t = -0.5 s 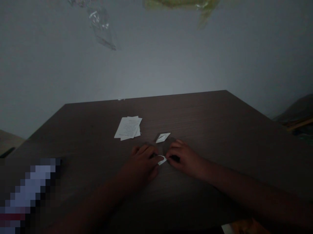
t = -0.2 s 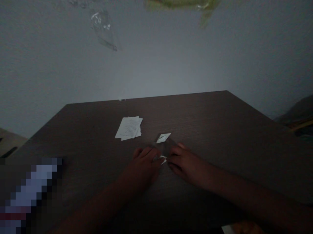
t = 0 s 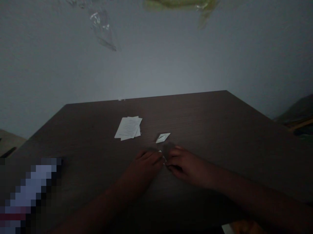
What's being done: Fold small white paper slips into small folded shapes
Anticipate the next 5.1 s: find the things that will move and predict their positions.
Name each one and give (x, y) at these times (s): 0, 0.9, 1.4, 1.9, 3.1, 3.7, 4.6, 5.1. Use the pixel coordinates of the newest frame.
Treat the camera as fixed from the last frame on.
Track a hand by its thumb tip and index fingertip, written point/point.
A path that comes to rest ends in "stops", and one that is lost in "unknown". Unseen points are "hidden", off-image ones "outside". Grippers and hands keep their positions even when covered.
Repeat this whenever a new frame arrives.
left hand: (156, 165)/(165, 163) (154, 175)/(166, 167) (151, 177)/(167, 168) (152, 177)/(167, 168) (150, 165)/(158, 160) (151, 159)/(153, 163) (160, 165)/(164, 165) (157, 163)/(164, 159)
right hand: (168, 168)/(167, 173) (168, 162)/(168, 166) (169, 165)/(167, 169) (167, 163)/(167, 167) (167, 166)/(166, 166) (166, 167)/(166, 166) (168, 162)/(162, 162) (163, 165)/(159, 158)

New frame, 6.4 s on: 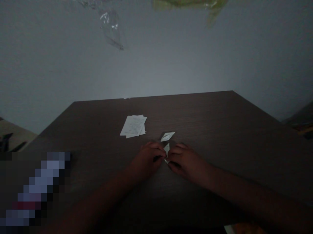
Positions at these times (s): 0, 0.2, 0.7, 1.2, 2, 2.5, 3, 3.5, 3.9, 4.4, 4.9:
left hand: (161, 157)/(167, 160) (160, 156)/(166, 160) (161, 157)/(167, 159) (161, 156)/(167, 159) (163, 157)/(167, 160) (162, 157)/(167, 160) (157, 160)/(162, 160) (164, 158)/(163, 150) (156, 158)/(164, 147) (158, 158)/(162, 148) (159, 160)/(164, 151)
right hand: (168, 163)/(166, 165) (166, 161)/(166, 163) (169, 163)/(165, 164) (166, 160)/(164, 162) (167, 160)/(167, 162) (169, 162)/(166, 163) (174, 155)/(174, 158) (172, 157)/(172, 161) (171, 156)/(168, 159) (171, 152)/(170, 153) (171, 151)/(174, 150)

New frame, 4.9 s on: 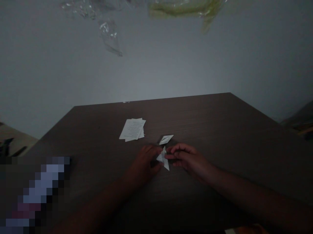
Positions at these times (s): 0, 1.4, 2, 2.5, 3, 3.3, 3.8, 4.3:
small folded white paper slip: (163, 158) (165, 153) (168, 157) (168, 158) (167, 154) (168, 159) (167, 161) (170, 161)
left hand: (159, 164)/(164, 154) (161, 158)/(161, 155) (164, 162)/(164, 158) (166, 161)/(163, 160) (164, 157)/(163, 162) (166, 157)/(164, 160) (169, 167)/(167, 156) (167, 167)/(169, 159)
right hand: (169, 154)/(173, 153) (166, 160)/(170, 159) (165, 161)/(166, 162) (165, 164)/(165, 165) (169, 161)/(166, 159) (167, 160)/(171, 160) (166, 166)/(170, 165) (172, 161)/(171, 160)

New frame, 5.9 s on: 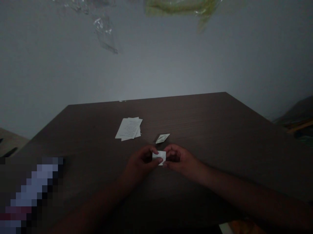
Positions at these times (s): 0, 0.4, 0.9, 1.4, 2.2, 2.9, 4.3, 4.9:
small folded white paper slip: (160, 157) (162, 159) (164, 163) (162, 164) (164, 164) (164, 164) (164, 160) (165, 161)
right hand: (159, 168)/(163, 156) (165, 156)/(168, 155) (167, 162)/(165, 165) (170, 173)/(165, 172) (167, 169)/(161, 163) (172, 169)/(158, 162) (167, 167)/(158, 159) (167, 167)/(158, 159)

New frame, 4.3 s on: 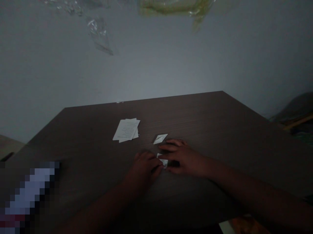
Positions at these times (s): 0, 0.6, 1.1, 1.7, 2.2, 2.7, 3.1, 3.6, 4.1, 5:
left hand: (158, 166)/(161, 168) (157, 166)/(162, 168) (158, 166)/(162, 167) (158, 165)/(161, 167) (155, 164)/(160, 163) (154, 165)/(158, 163) (161, 168)/(160, 162) (160, 167)/(159, 160) (154, 164)/(159, 157) (153, 169)/(160, 167)
right hand: (166, 168)/(156, 160) (166, 168)/(157, 160) (167, 166)/(157, 159) (167, 161)/(158, 159) (162, 165)/(157, 159) (167, 170)/(155, 160) (167, 173)/(154, 159) (169, 173)/(156, 160) (168, 164)/(160, 161) (164, 174)/(161, 173)

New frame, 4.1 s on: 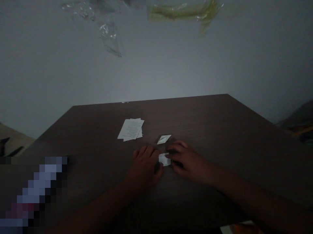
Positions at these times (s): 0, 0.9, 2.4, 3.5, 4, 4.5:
small folded white paper slip: (164, 160) (164, 167) (164, 158) (167, 167) (168, 163) (167, 166)
left hand: (157, 164)/(161, 158) (156, 169)/(162, 168) (155, 158)/(155, 159) (163, 164)/(159, 167) (160, 162)/(160, 165) (162, 164)/(163, 165)
right hand: (171, 165)/(163, 162) (166, 175)/(164, 174) (168, 156)/(168, 159) (165, 160)/(167, 166) stops

